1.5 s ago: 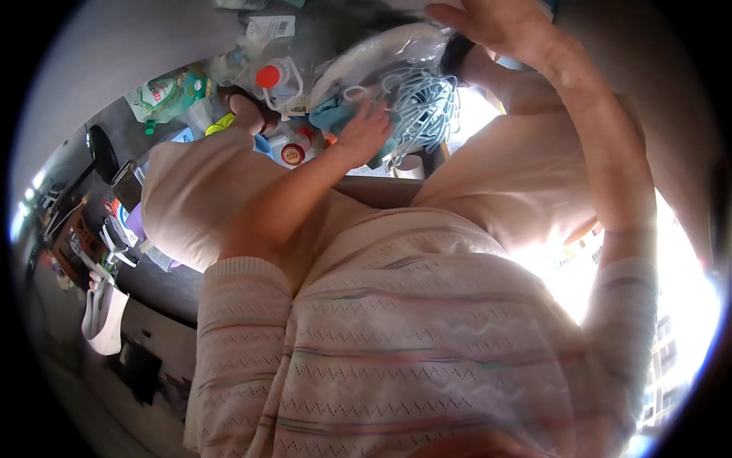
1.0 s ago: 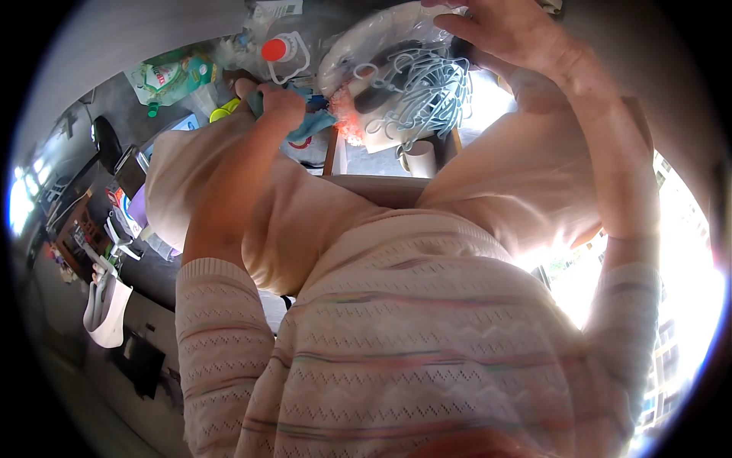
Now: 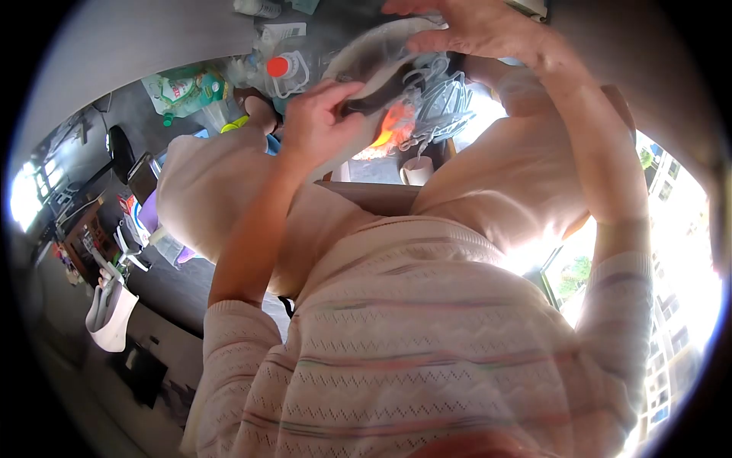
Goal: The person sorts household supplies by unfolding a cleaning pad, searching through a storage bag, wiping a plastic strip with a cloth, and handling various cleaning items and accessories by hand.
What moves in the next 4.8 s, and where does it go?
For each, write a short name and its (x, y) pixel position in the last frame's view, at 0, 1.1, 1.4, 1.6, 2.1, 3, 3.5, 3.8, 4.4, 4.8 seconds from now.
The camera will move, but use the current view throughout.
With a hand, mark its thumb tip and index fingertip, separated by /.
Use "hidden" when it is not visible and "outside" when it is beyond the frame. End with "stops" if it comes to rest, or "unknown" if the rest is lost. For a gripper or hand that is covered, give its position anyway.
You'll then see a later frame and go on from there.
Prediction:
cream pad with black strips: (383, 63) outside outside outside hidden outside outside outside outside outside
bunch of light blue hangers: (438, 105) (425, 84) (426, 79) (428, 81) (425, 89) (437, 101) stops
left hand: (355, 114)/(357, 85) (412, 18)/(395, 1) outside (411, 7)/(428, 12) (425, 86)/(422, 76) (354, 11)/(360, 8) outside outside outside outside
right hand: (423, 33)/(407, 6) outside outside outside unknown

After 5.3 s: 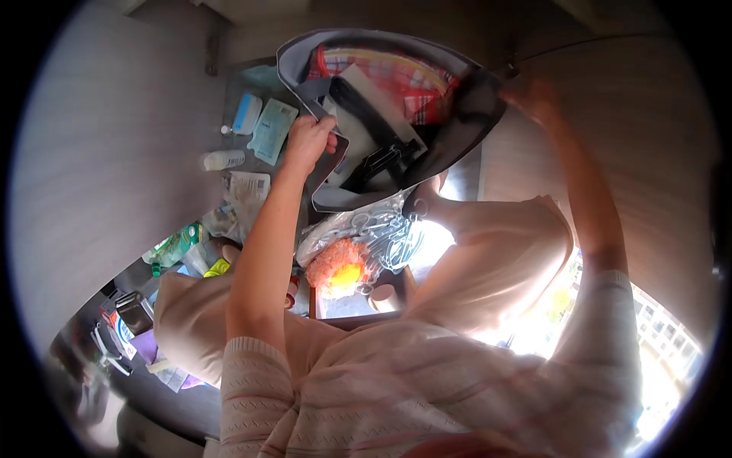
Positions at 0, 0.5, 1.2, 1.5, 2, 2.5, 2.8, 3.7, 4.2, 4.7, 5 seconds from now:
gray storage bag: (389, 114) (370, 133) (438, 80) (443, 44) (429, 21) (450, 45) stops
gray triangular mop pad: hidden hidden hidden (364, 163) (364, 163) (364, 163) (364, 163) (349, 190) (349, 183) (340, 138) (325, 230)
gray triangular mop pad: hidden hidden hidden hidden (348, 146) (348, 146) (348, 146) (336, 152) (337, 147) (319, 153) (302, 160)
plastic-wrapped round white mop head: (343, 229) (343, 229) (343, 229) (343, 229) (343, 229) (343, 229) (361, 198) (347, 261) (343, 252) (330, 224) (298, 275)
left hand: (332, 119)/(333, 129) (355, 135)/(345, 146) (398, 33)/(389, 42) outside outside (357, 32)/(359, 40) (356, 192)/(348, 174) (363, 283)/(364, 278) (355, 261)/(356, 251) (326, 227)/(306, 200) (240, 212)/(275, 182)
right hand: (497, 85)/(512, 77) (386, 128)/(386, 128) (458, 68)/(456, 88) (506, 2)/(497, 1) (517, 21)/(510, 23) (469, 77)/(464, 80) (416, 113)/(413, 114) (363, 172)/(361, 160) (364, 156)/(363, 149) (358, 109)/(356, 95) (366, 169)/(365, 154)

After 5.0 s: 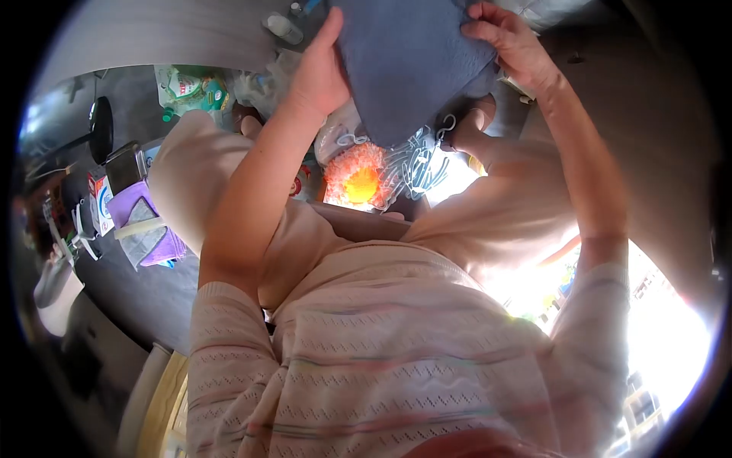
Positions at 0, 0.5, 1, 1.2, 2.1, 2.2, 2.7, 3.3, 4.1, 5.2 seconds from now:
gray storage bag: (549, 11) (549, 11) (549, 11) (549, 11) (524, 13) (520, 13) (506, 15) (494, 6) (513, 38) (494, 78)
gray triangular mop pad: (406, 63) (479, 9) (388, 26) (374, 5) (413, 68) (392, 69) (331, 44) (297, 16) outside hidden
gray triangular mop pad: (378, 35) (348, 8) outside outside hidden hidden hidden outside hidden hidden
left hand: (334, 11)/(370, 12) outside outside outside outside outside (301, 12)/(306, 3) (279, 19)/(287, 2) outside (386, 160)/(385, 153)
right hand: (467, 26)/(467, 18) (535, 7)/outside outside outside outside outside outside (445, 34)/(447, 34) (452, 115)/(438, 85) (470, 87)/(469, 69)

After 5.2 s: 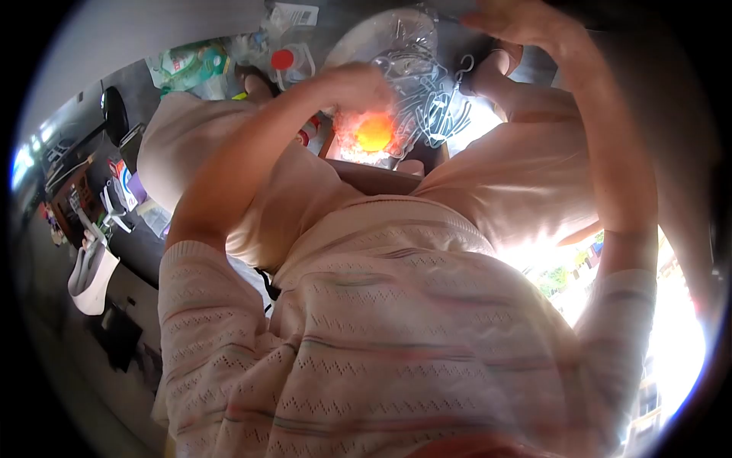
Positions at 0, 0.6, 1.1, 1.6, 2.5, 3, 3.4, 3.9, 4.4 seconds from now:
gray storage bag: (503, 9) (459, 1) (492, 4) (513, 7) outside hidden hidden hidden (458, 9)
orange fluffy mop head: (369, 132) (368, 133) (369, 34) outside outside outside outside outside hidden
plastic-wrapped round white mop head: (383, 55) (383, 55) (379, 60) (375, 65) (306, 35) outside outside outside hidden
left hand: (379, 110)/(380, 102) (376, 126)/(374, 116) (252, 15)/outside (357, 32)/(346, 13) (239, 79)/(237, 46) outside outside outside outside
right hand: (469, 21)/outside outside outside unknown

